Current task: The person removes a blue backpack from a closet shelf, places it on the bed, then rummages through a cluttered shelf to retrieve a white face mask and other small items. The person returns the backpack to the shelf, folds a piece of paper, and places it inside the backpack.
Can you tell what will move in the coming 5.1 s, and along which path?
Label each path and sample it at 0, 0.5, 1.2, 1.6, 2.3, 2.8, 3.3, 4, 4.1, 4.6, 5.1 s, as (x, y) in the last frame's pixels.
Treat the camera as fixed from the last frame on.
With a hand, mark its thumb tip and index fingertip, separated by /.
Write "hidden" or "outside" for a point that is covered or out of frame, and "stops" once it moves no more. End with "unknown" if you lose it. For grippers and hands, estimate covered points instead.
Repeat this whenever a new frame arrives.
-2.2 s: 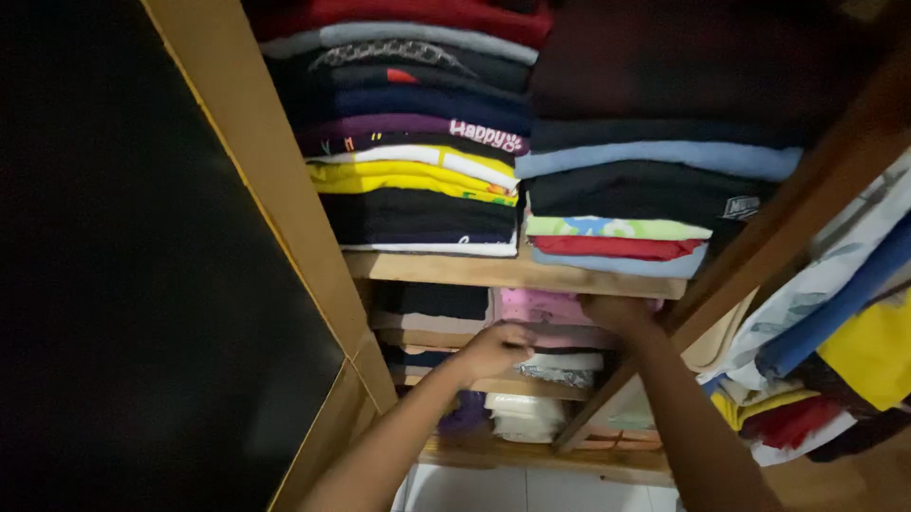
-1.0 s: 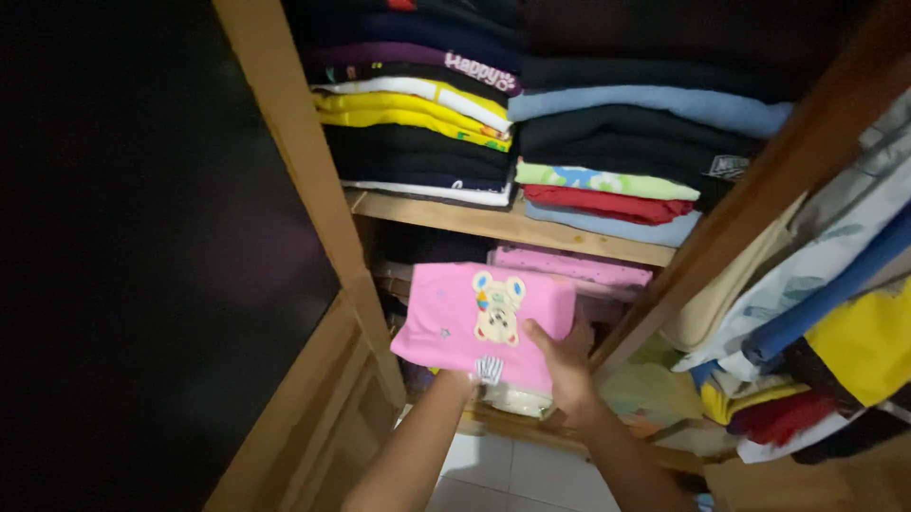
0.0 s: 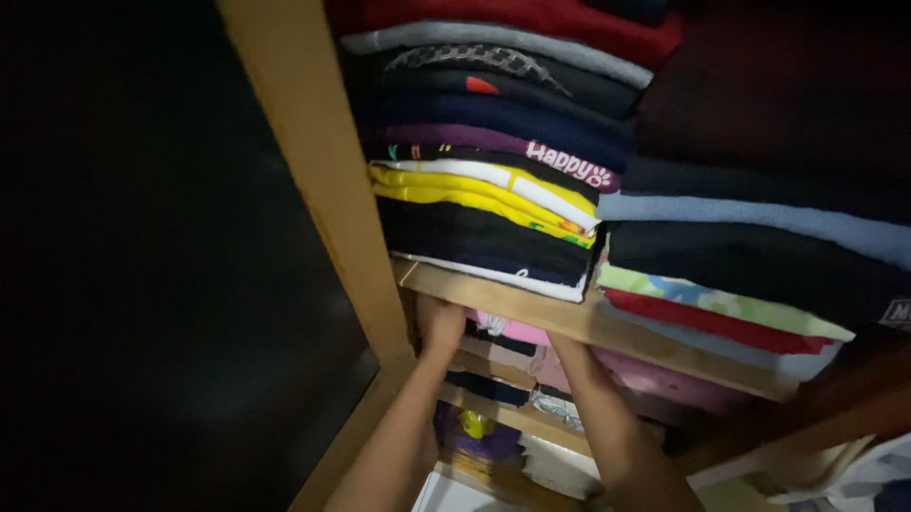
folded pink shirt with bear print: (498, 326) (494, 331) (456, 341) stops
folded pink patterned garment: (648, 377) (648, 377) (637, 384) (515, 344) (428, 314) (471, 331) stops
left hand: (457, 291)/(440, 270) (461, 308)/(454, 304) (581, 355)/(614, 355) (491, 295)/(525, 276) (423, 280)/(436, 273) (529, 303)/(514, 302) outside outside outside unknown
right hand: (543, 288)/(549, 274) (515, 299)/(521, 279) (607, 372)/(626, 324) (508, 364)/(520, 315) (458, 310)/(463, 291) (544, 383)/(550, 355) outside outside outside unknown

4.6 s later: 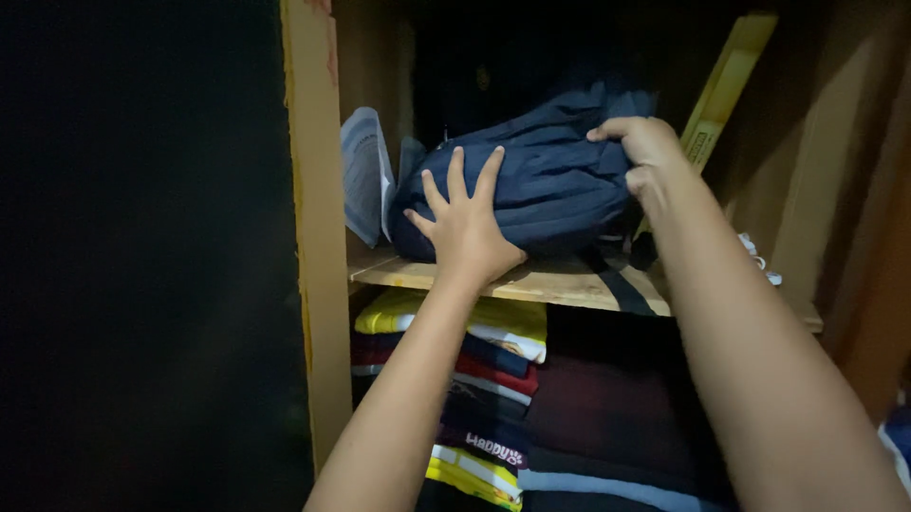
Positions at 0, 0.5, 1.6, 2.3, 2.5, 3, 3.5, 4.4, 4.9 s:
navy blue backpack: (524, 178) (536, 164) (600, 265) outside outside hidden hidden hidden hidden
left hand: (516, 257)/(499, 148) (410, 181)/(407, 158) (414, 301)/(413, 293) outside outside unknown
right hand: (592, 133)/(595, 132) (613, 115)/(617, 72) (767, 389)/(752, 331) outside outside outside outside outside outside

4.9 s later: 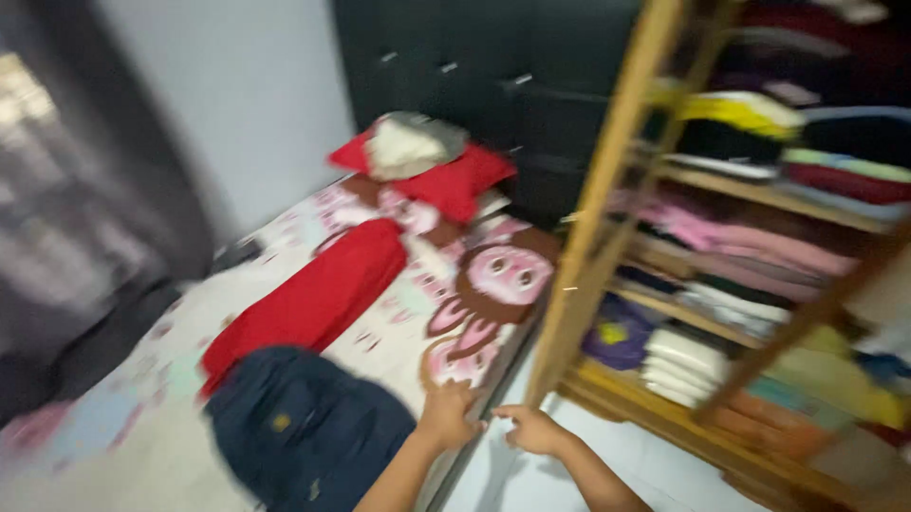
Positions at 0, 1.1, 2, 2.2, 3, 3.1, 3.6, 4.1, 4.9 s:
left hand: (482, 428)/(483, 389) (876, 111)/(875, 96) outside outside outside outside outside outside outside
right hand: (509, 438)/(495, 411) (895, 131)/(891, 107) outside outside outside outside outside outside outside

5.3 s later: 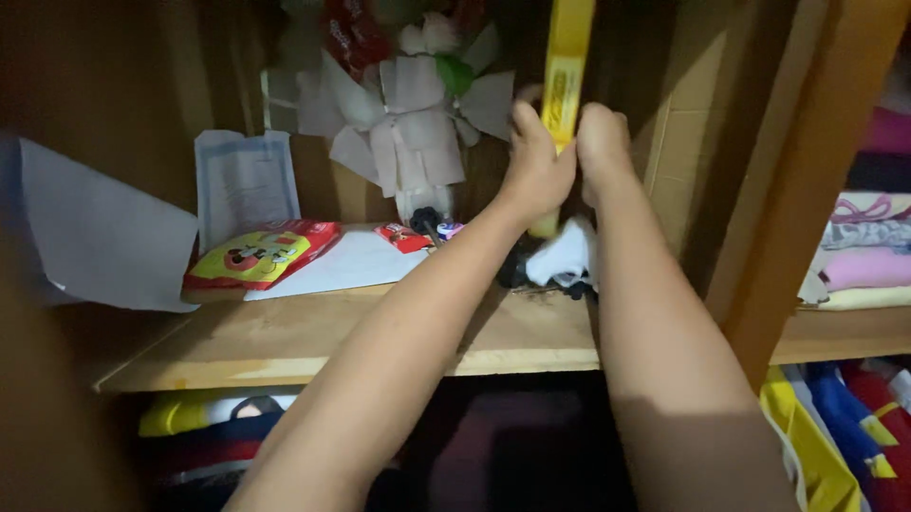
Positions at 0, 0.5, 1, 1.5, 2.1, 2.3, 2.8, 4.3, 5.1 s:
flat yellow box: (564, 92) (572, 113) (579, 118) (573, 117) (558, 132) stops
white face mask: (561, 256) (561, 256) (561, 256) (561, 256) (522, 151) (460, 110) hidden hidden hidden
black wristwatch: (512, 270) (512, 270) (512, 270) (512, 270) (512, 270) (512, 270) (509, 249) (383, 160) (366, 176)
left hand: (572, 136)/(536, 94) (524, 222)/(531, 204) (482, 181)/(495, 166) (447, 214)/(470, 185) (511, 210)/(476, 121) (463, 146)/(448, 94) (412, 244)/(354, 171) (389, 154)/(388, 180) (388, 175)/(364, 200)
right hand: (588, 115)/(569, 124) (553, 172)/(578, 162) (574, 194)/(583, 192) (522, 180)/(547, 172) (536, 148)/(536, 133) (452, 126)/(453, 110) (512, 276)/(504, 260) (447, 185)/(407, 153) (510, 222)/(512, 217)

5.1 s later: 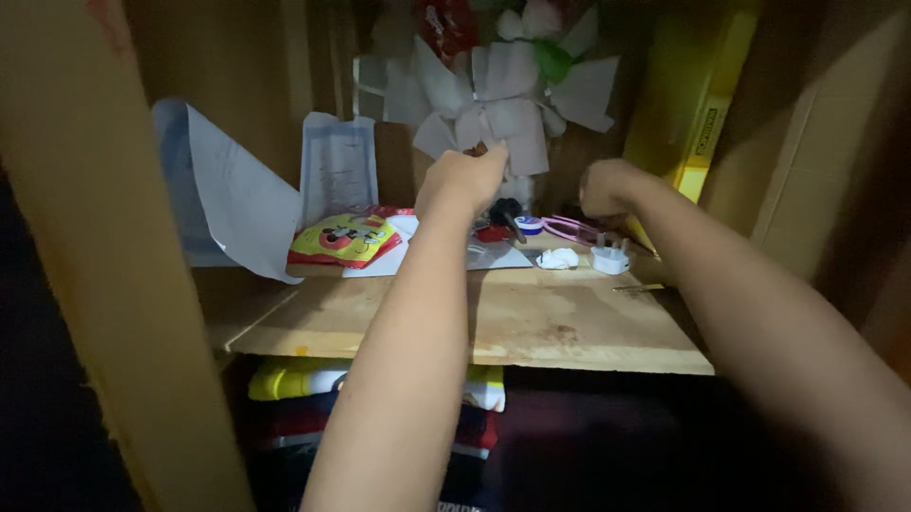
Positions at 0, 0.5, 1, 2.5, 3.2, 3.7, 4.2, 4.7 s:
black wristwatch: (477, 149) (479, 152) (481, 151) hidden hidden (478, 157) (454, 200) (430, 243)
pink sunglasses: (572, 229) (575, 220) (579, 229) hidden (619, 235) stops
white plug adapter: (611, 259) (611, 259) (611, 259) (611, 259) (552, 220) (555, 235) stops
left hand: (502, 148)/(469, 174) (503, 153)/(471, 173) (503, 154)/(478, 171) (504, 153)/(474, 155) (499, 152)/(477, 159) (463, 119)/(480, 135) (437, 109)/(401, 101) (383, 145)/(374, 139)
right hand: (602, 213)/(604, 208) (601, 221)/(608, 228) (607, 226)/(614, 223) (579, 216)/(597, 196) (562, 237)/(542, 213) (543, 208)/(533, 198) (530, 211)/(546, 214) (442, 236)/(436, 226)

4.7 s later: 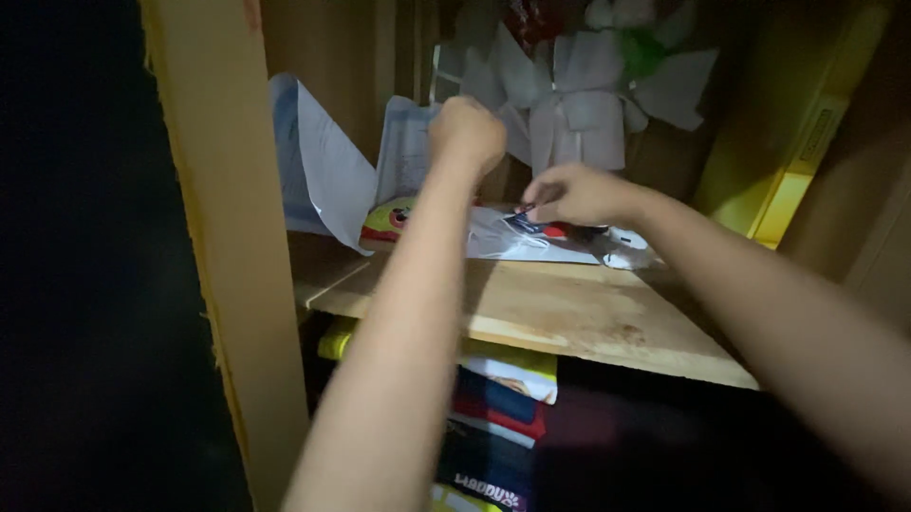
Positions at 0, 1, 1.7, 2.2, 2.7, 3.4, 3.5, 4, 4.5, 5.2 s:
white face mask: hidden (639, 101) outside hidden hidden outside outside outside hidden hidden
black wristwatch: (521, 222) (588, 225) hidden hidden hidden hidden hidden hidden hidden hidden
left hand: (484, 125)/(475, 119) (541, 60)/(578, 46) outside unknown
right hand: (529, 219)/(524, 210) (758, 59)/(707, 45) outside unknown

